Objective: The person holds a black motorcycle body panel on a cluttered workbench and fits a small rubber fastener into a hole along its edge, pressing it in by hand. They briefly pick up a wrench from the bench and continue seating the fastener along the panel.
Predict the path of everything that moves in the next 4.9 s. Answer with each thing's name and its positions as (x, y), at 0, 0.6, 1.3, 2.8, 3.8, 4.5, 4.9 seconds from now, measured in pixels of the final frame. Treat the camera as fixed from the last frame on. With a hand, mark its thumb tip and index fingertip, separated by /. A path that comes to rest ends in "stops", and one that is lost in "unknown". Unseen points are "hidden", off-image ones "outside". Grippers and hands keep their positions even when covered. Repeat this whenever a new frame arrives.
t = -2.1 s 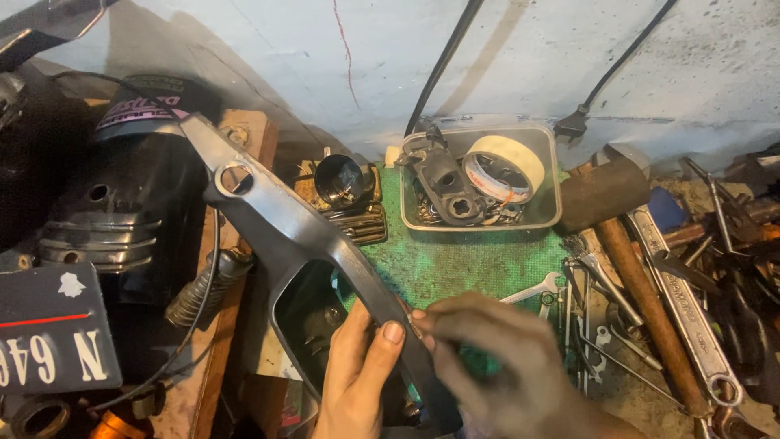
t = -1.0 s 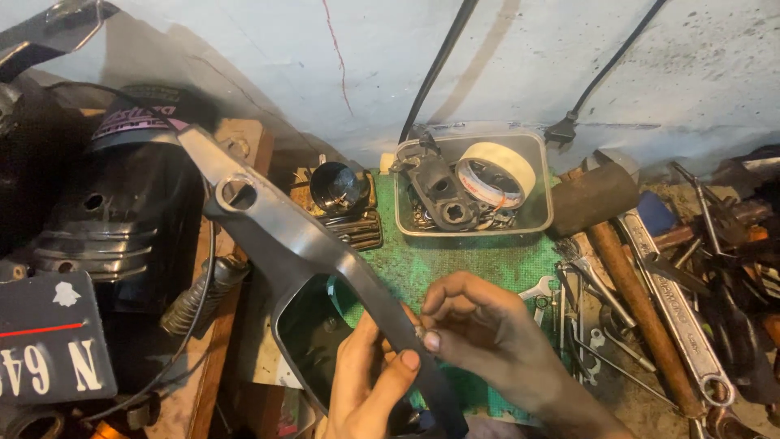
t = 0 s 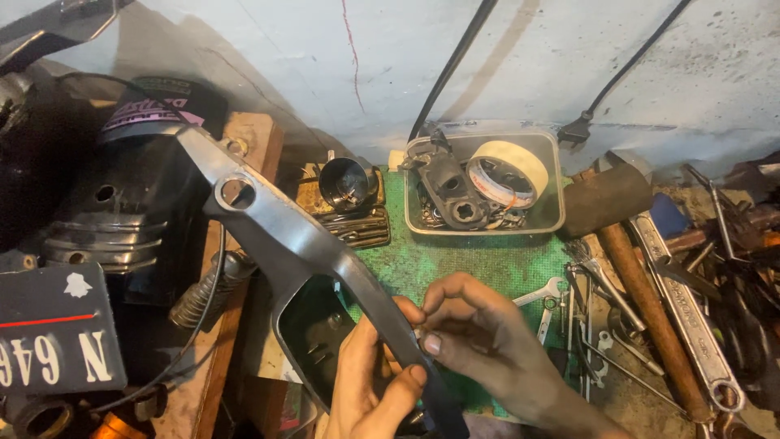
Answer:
black motorcycle body panel: (310, 255) (295, 256) (356, 252) (451, 224) stops
small fastener clip: (419, 334) (409, 343) (476, 338) hidden hidden (581, 330) (559, 329)
left hand: (415, 372)/(415, 319) (402, 343)/(401, 321) (485, 355)/(440, 269) unknown
right hand: (429, 341)/(429, 315) (427, 349)/(418, 340) (527, 322)/(525, 313) (537, 394)/(543, 379) (559, 390)/(568, 366) (588, 337)/(596, 316) (563, 349)/(579, 325)

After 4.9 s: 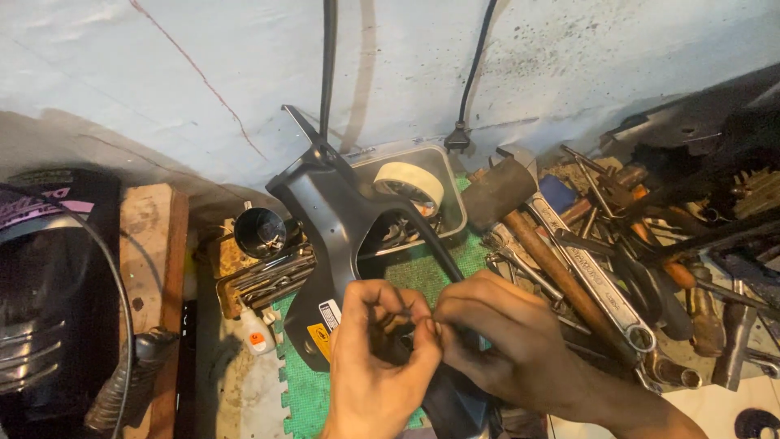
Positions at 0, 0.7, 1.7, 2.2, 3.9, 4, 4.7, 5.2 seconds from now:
small fastener clip: (430, 321) (436, 345) hidden hidden hidden hidden hidden hidden
left hand: (434, 325)/(402, 305) (430, 346)/(387, 320) (426, 363)/(430, 346) (440, 403)/(441, 375) (409, 396)/(394, 389) (411, 395)/(395, 388) (432, 380)/(420, 372) (401, 343)/(392, 330)
right hand: (437, 338)/(438, 313) (446, 366)/(450, 342) (461, 347)/(450, 347) (462, 379)/(453, 355) (422, 391)/(430, 386) (427, 393)/(436, 391) (429, 396)/(431, 378) (509, 321)/(501, 302)

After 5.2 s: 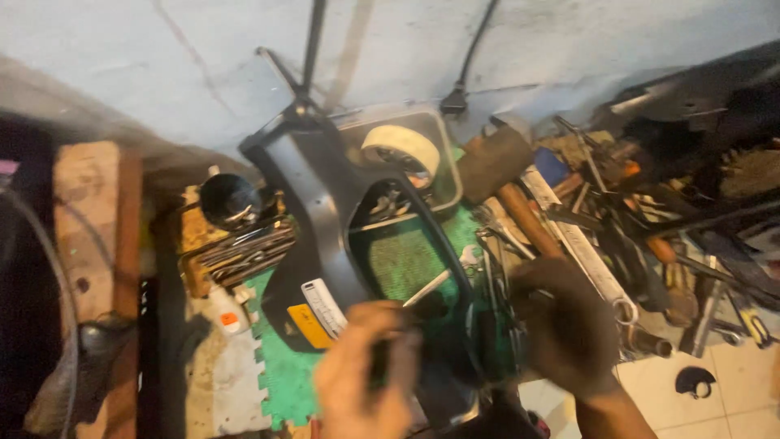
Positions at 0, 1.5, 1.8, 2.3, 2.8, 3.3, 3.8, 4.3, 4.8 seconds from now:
black motorcycle body panel: (329, 232) (368, 237) (308, 227) (323, 228) (396, 233) stops
small fastener clip: hidden hidden hidden hidden hidden (437, 226) (444, 249) (451, 272) hidden
flat metal blade: hidden hidden hidden hidden hidden (446, 245) (440, 246) (445, 268) (426, 297)
left hand: (405, 335)/(396, 321) (481, 387)/(484, 375) (442, 376)/(444, 351) (438, 375)/(441, 342) (458, 298)/(456, 275) (439, 245)/(433, 217) (441, 256)/(438, 230) (441, 280)/(435, 254) (435, 312)/(437, 284)
right hand: (518, 308)/(513, 288) (489, 380)/(476, 338) (487, 360)/(481, 324) (530, 319)/(522, 281) (511, 269)/(514, 252) (476, 252)/(460, 245) (476, 258)/(464, 243) (471, 288)/(481, 264) (477, 342)/(470, 280)

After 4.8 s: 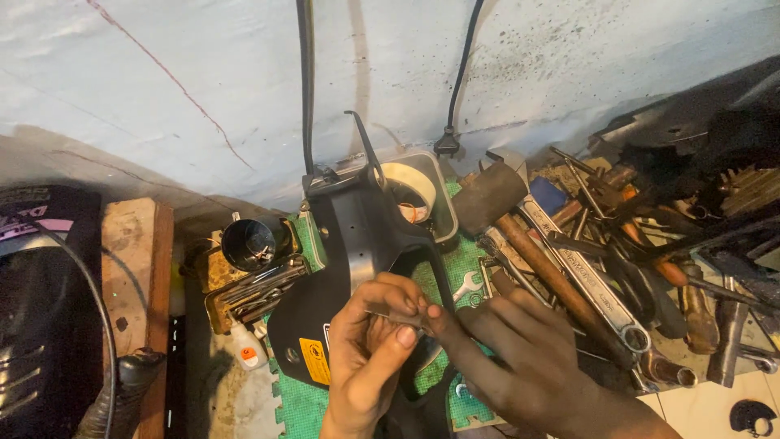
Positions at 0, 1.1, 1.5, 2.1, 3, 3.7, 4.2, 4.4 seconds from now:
flat metal blade: (399, 318) (404, 316) (406, 334) (420, 304) (424, 294) (409, 352) (423, 284) (427, 277)
left hand: (408, 331)/(409, 306) (420, 324)/(416, 309) (418, 330)/(422, 316) (409, 322)/(404, 322) (409, 320)/(418, 319) (431, 347)/(430, 332) stops
right hand: (447, 358)/(434, 301) (438, 324)/(432, 299) (445, 318)/(439, 311) (447, 312)/(438, 307) (464, 338)/(457, 322) (453, 339)/(442, 319) (455, 335)/(435, 311) (444, 340)/(439, 321)

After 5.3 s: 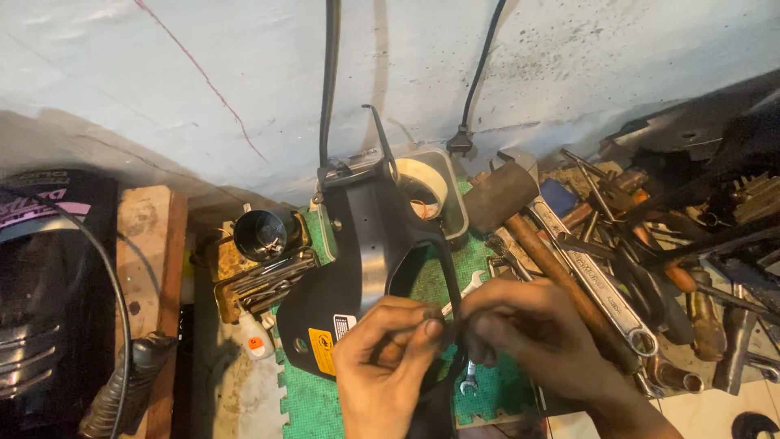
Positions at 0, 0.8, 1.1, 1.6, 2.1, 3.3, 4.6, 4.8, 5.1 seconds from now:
flat metal blade: hidden (422, 293) (418, 288) (414, 313) (415, 328) (426, 332) hidden hidden hidden
left hand: (432, 327)/(432, 323) (433, 329)/(430, 313) (430, 322)/(422, 305) (411, 314)/(396, 302) (405, 319)/(391, 313) (411, 326)/(402, 318) (428, 337)/(426, 302) (432, 353)/(444, 303) (423, 334)/(416, 295)
right hand: (474, 330)/(460, 323) (449, 318)/(458, 302) (445, 316)/(455, 296) (448, 342)/(454, 315) (432, 359)/(438, 338) (435, 356)/(448, 345) (462, 331)/(460, 300) (457, 351)/(455, 328) (449, 358)/(452, 342)

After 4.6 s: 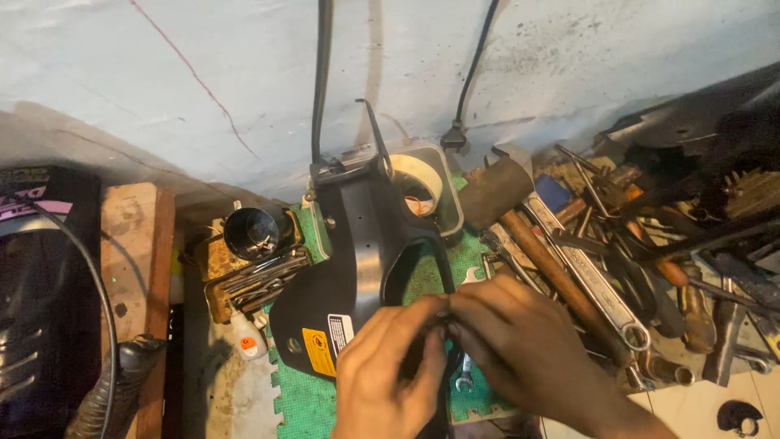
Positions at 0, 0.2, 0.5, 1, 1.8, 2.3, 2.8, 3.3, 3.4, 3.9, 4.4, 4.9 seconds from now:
black motorcycle body panel: (367, 259) (367, 259) (367, 259) (367, 259) (367, 259) (367, 259) (372, 254) (314, 271) (300, 258) (261, 281) (271, 270) (274, 265)
small fastener clip: hidden hidden hidden hidden hidden hidden hidden hidden hidden (377, 326) (393, 329) (379, 323)
left hand: (430, 333)/(429, 298) (434, 349)/(448, 298) (424, 329)/(417, 290) (435, 330)/(410, 309) (422, 321)/(421, 295) (456, 329)/(453, 320) (431, 321)/(435, 313) (419, 361)/(418, 344) (399, 356)/(401, 346) (377, 336)/(383, 326) stops
right hand: (463, 326)/(462, 295) (458, 347)/(456, 323) (450, 354)/(453, 338) (463, 369)/(458, 346) (466, 293)/(457, 288) (469, 333)/(468, 320) (456, 273)/(445, 259) (448, 313)/(425, 299) (425, 305)/(408, 301) (421, 341)/(392, 321) (417, 345)/(400, 327) (405, 342)/(389, 321)

